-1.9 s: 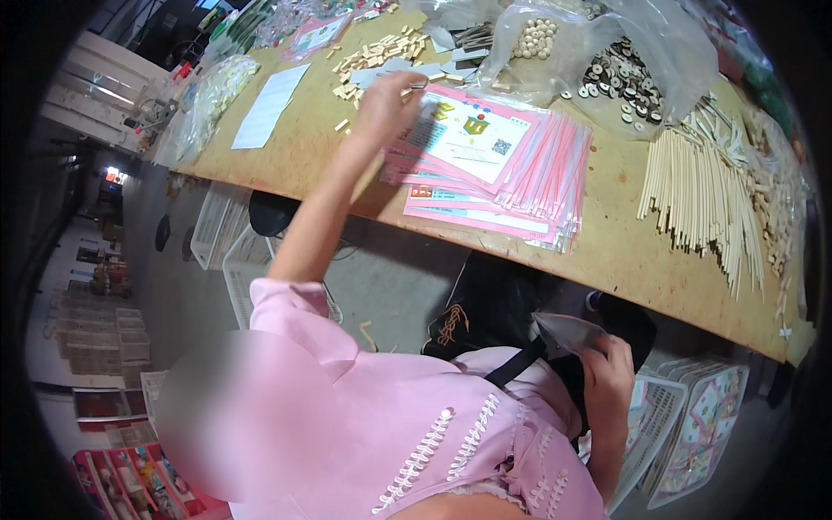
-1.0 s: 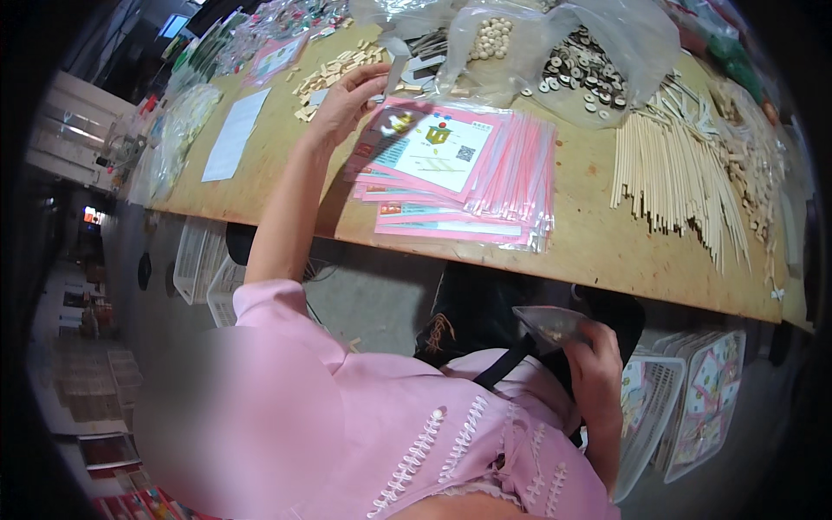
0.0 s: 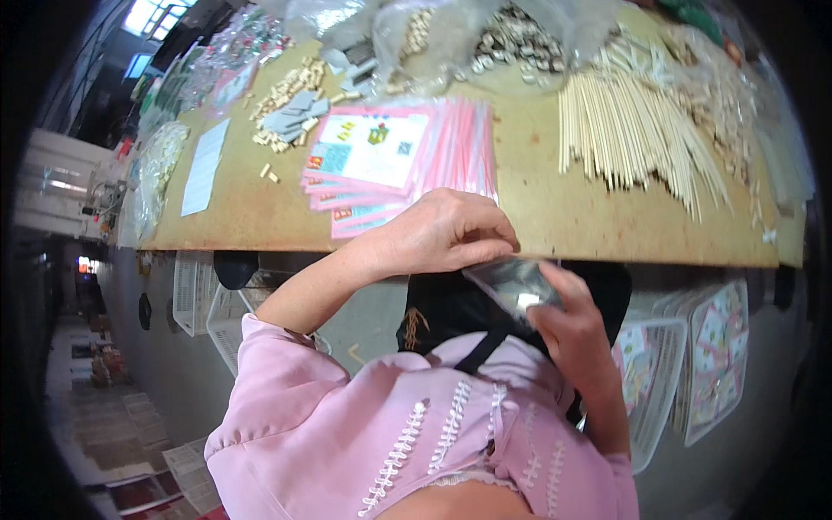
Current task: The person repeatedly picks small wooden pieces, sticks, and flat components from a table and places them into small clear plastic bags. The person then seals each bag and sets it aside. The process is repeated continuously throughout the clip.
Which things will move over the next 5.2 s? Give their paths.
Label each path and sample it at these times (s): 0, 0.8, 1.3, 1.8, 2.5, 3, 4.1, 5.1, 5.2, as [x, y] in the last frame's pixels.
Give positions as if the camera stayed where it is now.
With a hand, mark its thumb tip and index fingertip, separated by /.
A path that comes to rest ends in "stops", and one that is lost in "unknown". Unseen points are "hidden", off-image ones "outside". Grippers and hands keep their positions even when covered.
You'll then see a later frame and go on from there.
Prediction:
clear zip bag with pink card: [512, 287] [521, 295] [549, 282] [549, 294] [548, 280] [558, 292] [582, 293] [614, 289] [619, 288]
left hand: [497, 246]/[501, 234] [416, 54]/[407, 46] [555, 253]/[556, 237] [515, 72]/[510, 62] [563, 106]/[538, 106] [551, 99]/[549, 107] [586, 119]/[586, 111] [620, 37]/[609, 34] [631, 46]/[621, 43]
right hand: [539, 318]/[539, 314] [548, 326]/[547, 320] [558, 309]/[561, 302] [563, 330]/[568, 317] [561, 318]/[565, 307] [570, 328]/[574, 317] [603, 327]/[603, 321] [620, 323]/[624, 316] [621, 324]/[627, 316]

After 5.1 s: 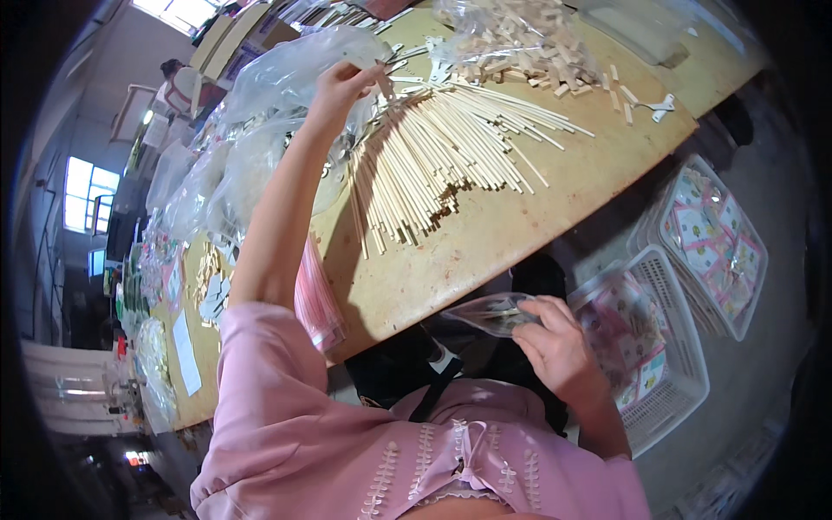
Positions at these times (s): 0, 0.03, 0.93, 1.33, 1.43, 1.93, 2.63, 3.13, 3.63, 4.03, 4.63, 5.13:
clear zip bag with pink card: [491, 315] [495, 311] [442, 326] [446, 317] [449, 315] [451, 314] [460, 334] [463, 356] [457, 357] [430, 374] [453, 364] [631, 302]
short wooden blocks: hidden hidden [621, 102] [628, 96] [633, 105] [627, 70] [454, 324] [468, 361] hidden hidden hidden hidden
left hand: [377, 74]/[373, 78] [382, 79]/[379, 80] [411, 330]/[401, 326] [418, 331]/[408, 324] [419, 334]/[408, 325] [417, 337]/[409, 325] [435, 357]/[434, 350] [443, 380]/[443, 371] [433, 386]/[434, 378] [389, 380]/[389, 367] [456, 366]/[451, 359] [340, 334]/[326, 332]
right hand: [518, 340]/[518, 332] [519, 340]/[519, 331] [596, 136]/[627, 113] [616, 98]/[640, 102] [630, 90]/[637, 102] [620, 68]/[636, 70] [460, 308]/[461, 302] [475, 357]/[474, 350] [487, 371]/[487, 354] [480, 364]/[477, 356] [476, 349]/[470, 346] [689, 286]/[685, 282]

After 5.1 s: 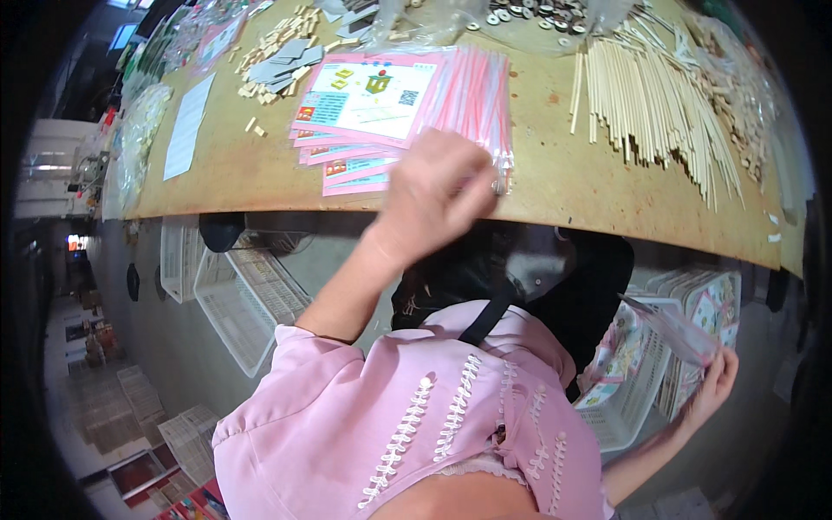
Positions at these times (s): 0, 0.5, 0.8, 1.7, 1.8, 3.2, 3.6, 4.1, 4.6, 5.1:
clear zip bag with pink card: [673, 331] [602, 362] hidden hidden hidden hidden hidden hidden hidden hidden
clear zip bag with pink card: [368, 95] [368, 95] [377, 100] [567, 260] [564, 268] [534, 276] [534, 278] [531, 277] [525, 259] [529, 261]
small flat wooden pieces: [255, 127] [255, 127] [255, 127] [255, 127] [255, 127] hidden hidden [272, 113] [419, 164] [532, 261]
left hand: [490, 186]/[474, 173] [413, 134]/[405, 141] [417, 153]/[409, 156] [543, 292]/[543, 295] [537, 264]/[536, 267] [272, 114]/[261, 109] [280, 104]/[269, 94] [277, 115]/[267, 119] [418, 170]/[415, 159] [464, 184]/[469, 164]
right hand: [715, 354]/[714, 350] [629, 309]/[624, 301] [539, 248]/[530, 247] [562, 290]/[555, 303] [559, 290]/[552, 302] [563, 290]/[564, 286] [561, 293]/[563, 287] [557, 289]/[560, 284] [560, 280]/[561, 274] [562, 290]/[558, 285]

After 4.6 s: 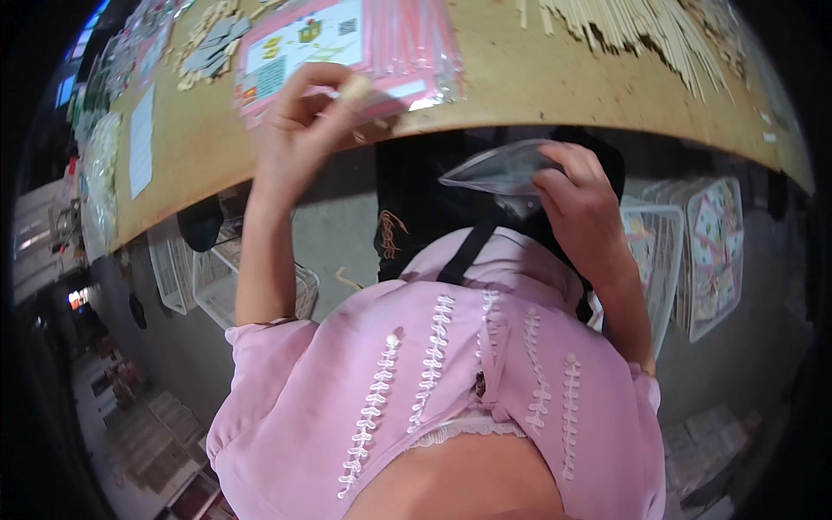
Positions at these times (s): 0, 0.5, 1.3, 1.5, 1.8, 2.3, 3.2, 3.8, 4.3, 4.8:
clear zip bag with pink card: [501, 170] [506, 173] [519, 188] [516, 188] [514, 188] [513, 181] [516, 155] [528, 174] [516, 175] [538, 172]
small flat wooden pieces: [355, 90] [510, 172] hidden hidden hidden hidden hidden hidden hidden hidden
flat grey card piece: hidden hidden [218, 26] [204, 42] [209, 28] [508, 146] [522, 95] [522, 95] [515, 83] [548, 161]
left hand: [357, 97]/[352, 89] [412, 100]/[411, 78] [213, 37]/[211, 33] [205, 42]/[206, 37] [198, 43]/[201, 35] [467, 165]/[488, 145] outside [501, 150]/[508, 114] [492, 92]/[493, 78] [524, 169]/[527, 157]
right hand: [546, 189]/[546, 181] [550, 200]/[545, 194] [552, 209]/[553, 204] [550, 209]/[549, 201] [550, 208]/[548, 201] [535, 190]/[531, 183] [552, 195]/[550, 188] [551, 210]/[552, 204] [551, 215]/[553, 214] [544, 203]/[548, 195]

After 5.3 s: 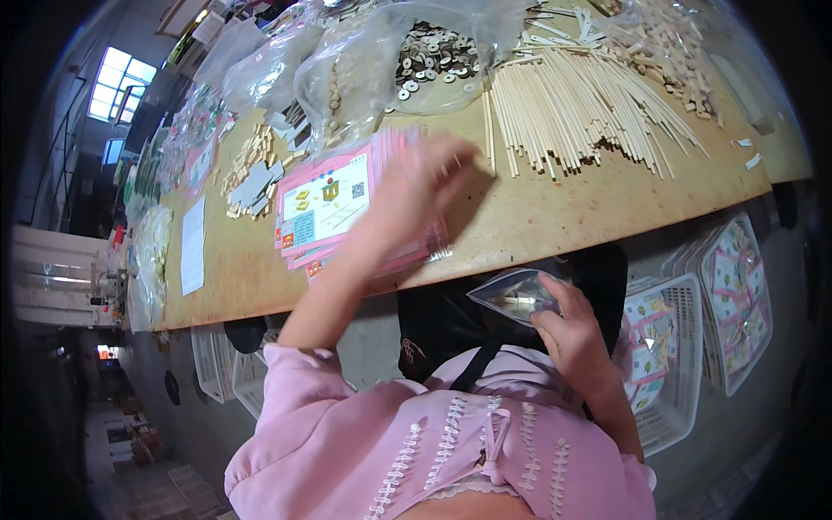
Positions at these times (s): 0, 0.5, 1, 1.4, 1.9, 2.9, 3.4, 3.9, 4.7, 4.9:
clear zip bag with pink card: [515, 295] [525, 297] [515, 290] [522, 301] [538, 281] [552, 282] [562, 277] [605, 265] [641, 262] [640, 263]
long thin wooden sticks: [490, 130] [490, 130] [483, 136] [490, 126] [499, 171] hidden hidden hidden hidden hidden
flat pale wooden strip: hidden hidden hidden hidden hidden hidden [548, 34] [611, 98] hidden hidden
left hand: [468, 171]/[472, 157] [428, 78]/[430, 72] [490, 127]/[468, 127] [494, 98]/[485, 110] [482, 139]/[482, 136] [568, 37]/[553, 24] [556, 21]/[548, 25] [623, 102]/[617, 103] [677, 110]/[687, 96] [685, 122]/[700, 116]
right hand: [538, 325]/[538, 315] [550, 329]/[550, 319] [540, 326]/[540, 315] [544, 334]/[544, 328] [559, 315]/[561, 308] [573, 316]/[569, 307] [582, 306]/[579, 299] [616, 305]/[620, 291] [645, 304]/[650, 292] [643, 304]/[649, 293]

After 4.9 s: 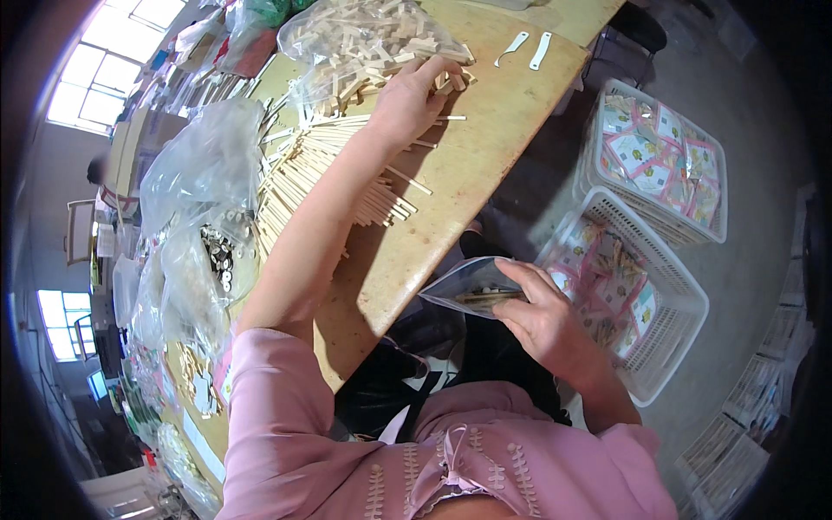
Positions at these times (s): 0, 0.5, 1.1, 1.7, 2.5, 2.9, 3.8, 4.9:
clear zip bag with pink card: [471, 287] [473, 289] [471, 291] [469, 286] [396, 380] [379, 440] [382, 423] hidden
short wooden blocks: [451, 82] [470, 91] [491, 95] [497, 213] hidden hidden hidden hidden
left hand: [443, 94]/[453, 71] [483, 107]/[449, 69] [499, 108]/[490, 81] [478, 222]/[490, 204] [381, 404]/[372, 367] [346, 449]/[355, 440] [386, 415]/[377, 414] [275, 369]/[268, 366]
right hand: [502, 319]/[500, 306] [504, 321]/[502, 309] [505, 321]/[502, 312] [504, 317]/[501, 309] [442, 393]/[421, 394] [417, 424]/[401, 425] [394, 409]/[386, 407] [462, 337]/[455, 331]

